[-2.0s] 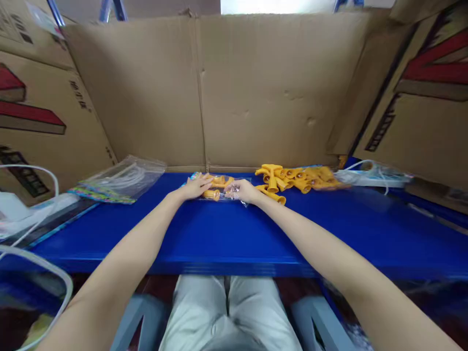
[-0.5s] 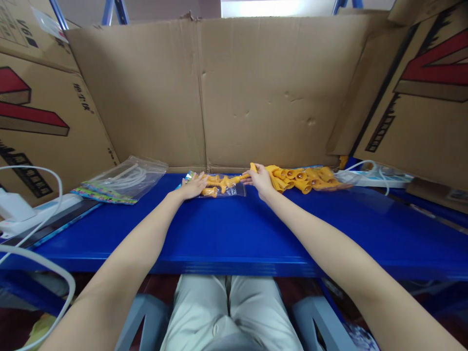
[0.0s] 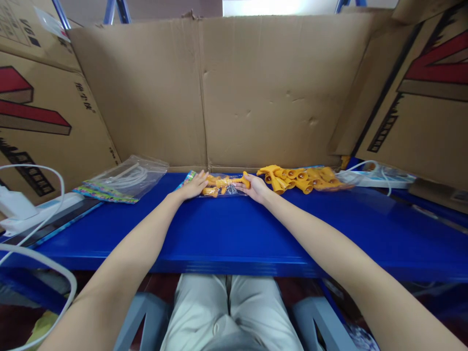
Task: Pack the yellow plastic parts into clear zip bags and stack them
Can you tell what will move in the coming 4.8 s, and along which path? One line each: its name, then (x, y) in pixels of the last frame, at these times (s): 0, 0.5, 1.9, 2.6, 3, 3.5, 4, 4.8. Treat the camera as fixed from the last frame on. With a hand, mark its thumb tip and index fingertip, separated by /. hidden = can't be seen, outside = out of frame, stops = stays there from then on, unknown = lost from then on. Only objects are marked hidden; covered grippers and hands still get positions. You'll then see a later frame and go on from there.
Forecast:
clear zip bag of yellow parts: (217, 185) (218, 186) (220, 187) (218, 187) (217, 190) (216, 200) (224, 200) (223, 203)
right hand: (243, 177)/(244, 174) (245, 177)/(244, 174) (235, 185)/(234, 182) (234, 177)/(235, 184) (244, 177)/(245, 181) (243, 179)/(244, 185) (243, 186)/(246, 177) (239, 185)/(241, 183)

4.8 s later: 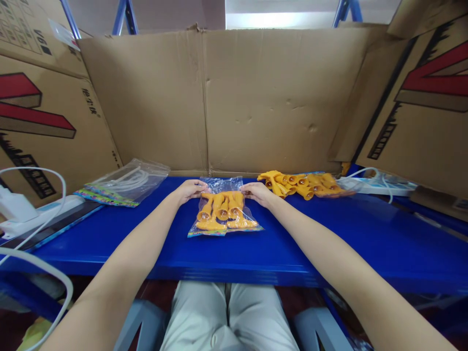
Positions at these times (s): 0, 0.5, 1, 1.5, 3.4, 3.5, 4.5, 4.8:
clear zip bag of yellow parts: (224, 208) (225, 208) (224, 207) (220, 206) hidden (336, 181) (334, 187) (334, 187)
left hand: (209, 188)/(207, 185) (207, 191)/(209, 185) (199, 191)/(205, 193) (203, 189)/(204, 193) (197, 183)/(202, 180) (197, 183)/(202, 180) (203, 192)/(206, 188) (190, 184)/(181, 175)
right hand: (240, 189)/(242, 188) (242, 190)/(240, 185) (250, 192)/(245, 191) (238, 186)/(245, 193) unknown

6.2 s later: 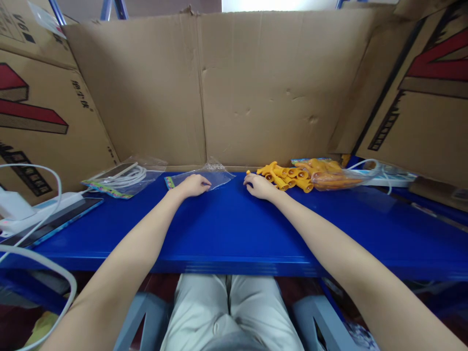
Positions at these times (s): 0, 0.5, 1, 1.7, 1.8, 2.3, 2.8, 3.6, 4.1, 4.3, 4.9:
clear zip bag with colorful strip: (200, 177) (203, 179) (202, 178) (204, 181) (203, 182) (194, 182) (195, 177) (207, 182) (214, 184) (214, 183) (231, 184)
yellow plastic part: (257, 178) (255, 185) (252, 172) (242, 186) (243, 185) (243, 185) (237, 182) (236, 184) (228, 188) (228, 188) (221, 187)
left hand: (208, 186)/(212, 187) (206, 188)/(197, 187) (202, 186)/(195, 185) (214, 183)/(211, 184) (219, 186)/(217, 184) (217, 192)/(215, 191) (225, 189)/(225, 187) (223, 187)/(223, 188) (192, 175)/(187, 175) (186, 174)/(184, 177) (202, 176)/(205, 178)
right hand: (249, 185)/(243, 187) (253, 183)/(261, 183) (255, 179)/(260, 178) (247, 189)/(246, 187) (248, 189)/(251, 186) (250, 190)/(249, 188) (243, 185)/(242, 182) (241, 187)/(241, 185) (238, 193)/(236, 190) (237, 192)/(236, 191) (233, 192)/(232, 189)

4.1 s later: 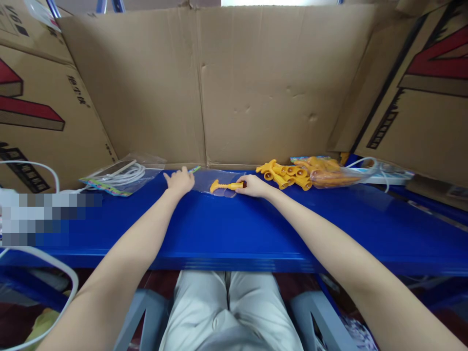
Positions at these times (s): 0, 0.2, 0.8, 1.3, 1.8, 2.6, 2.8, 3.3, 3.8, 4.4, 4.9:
clear zip bag with colorful strip: (213, 182) (213, 181) (230, 182) (231, 184) (229, 184) (216, 183) (205, 179) (204, 181) (206, 182) (210, 183) (221, 187)
yellow plastic part: (227, 186) (227, 186) (220, 185) (215, 186) (215, 188) (205, 187) (196, 185) (198, 187) (199, 187) (201, 188) (211, 193)
yellow plastic part: hidden hidden hidden hidden hidden hidden hidden (269, 169) (256, 173) (253, 184) (232, 184)
left hand: (191, 173)/(186, 173) (185, 172)/(183, 175) (201, 174)/(204, 177) (205, 178)/(213, 180) (207, 181)/(213, 183) (200, 178)/(198, 183) (191, 177)/(187, 180) (194, 179)/(197, 184) (196, 180)/(198, 184) (199, 179)/(202, 184) (211, 184)/(212, 181)
right hand: (237, 191)/(235, 188) (236, 190)/(236, 189) (232, 190)/(231, 187) (231, 192)/(226, 184) (234, 191)/(226, 182) (240, 181)/(235, 179) (262, 169)/(256, 166) (262, 180)/(259, 177) (257, 178)/(247, 172) (268, 182)/(264, 181) (240, 189)/(238, 187)

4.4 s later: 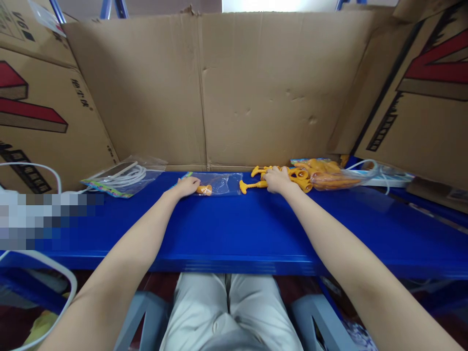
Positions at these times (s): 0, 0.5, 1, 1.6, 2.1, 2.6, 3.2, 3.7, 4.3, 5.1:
clear zip bag with colorful strip: (211, 184) (221, 188) (225, 189) (225, 189) (225, 189) (225, 188) (214, 182) stops
yellow plastic part: (202, 189) (211, 194) (216, 195) (213, 194) (213, 195) (214, 194) (204, 189) stops
yellow plastic part: (254, 185) (232, 185) (221, 183) (217, 183) (220, 182) (219, 182) (208, 178) stops
yellow plastic part: hidden hidden hidden hidden hidden hidden (268, 178) (257, 181) (276, 166) (256, 170)
left hand: (199, 181)/(202, 186) (211, 186)/(212, 182) (215, 185)/(215, 179) (201, 189)/(208, 185) (204, 187)/(211, 179) (208, 187)/(214, 179) (196, 182)/(196, 179) unknown
right hand: (269, 184)/(264, 182) (240, 190)/(239, 188) (229, 195)/(225, 180) (232, 193)/(223, 180) (231, 188)/(230, 182) (230, 189)/(228, 178) (259, 182)/(257, 180) (258, 184)/(247, 179) (274, 161)/(275, 159) (251, 173)/(244, 161)

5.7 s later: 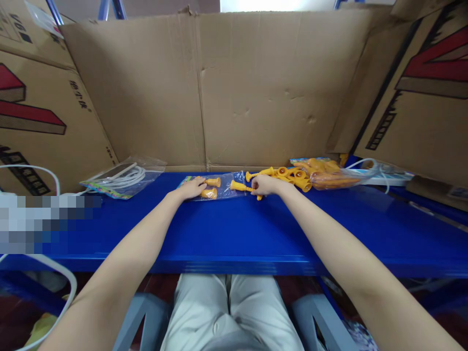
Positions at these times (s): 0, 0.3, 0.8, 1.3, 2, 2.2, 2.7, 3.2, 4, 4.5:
yellow plastic part: (246, 188) (238, 185) (232, 185) (218, 183) (220, 184) (221, 184) (217, 182) (217, 182) (217, 182) (220, 185)
yellow plastic part: (259, 175) (259, 175) (259, 175) (259, 175) (259, 175) (260, 175) (258, 181) (251, 169) (239, 184) (233, 190)
left hand: (206, 184)/(206, 179) (207, 184)/(210, 183) (206, 180)/(206, 177) (204, 176)/(205, 172) (207, 181)/(207, 177) (208, 181)/(209, 177) (206, 181)/(206, 175) (206, 181)/(207, 175) (206, 179)/(207, 176) (208, 173)/(211, 173)
right hand: (254, 195)/(254, 195) (249, 188)/(247, 189) (242, 187)/(240, 189) (231, 193)/(227, 184) (258, 176)/(253, 169) (259, 181)/(258, 169) (259, 180)/(253, 179) (253, 161)/(257, 158) (243, 177)/(241, 175) (236, 181)/(233, 178)

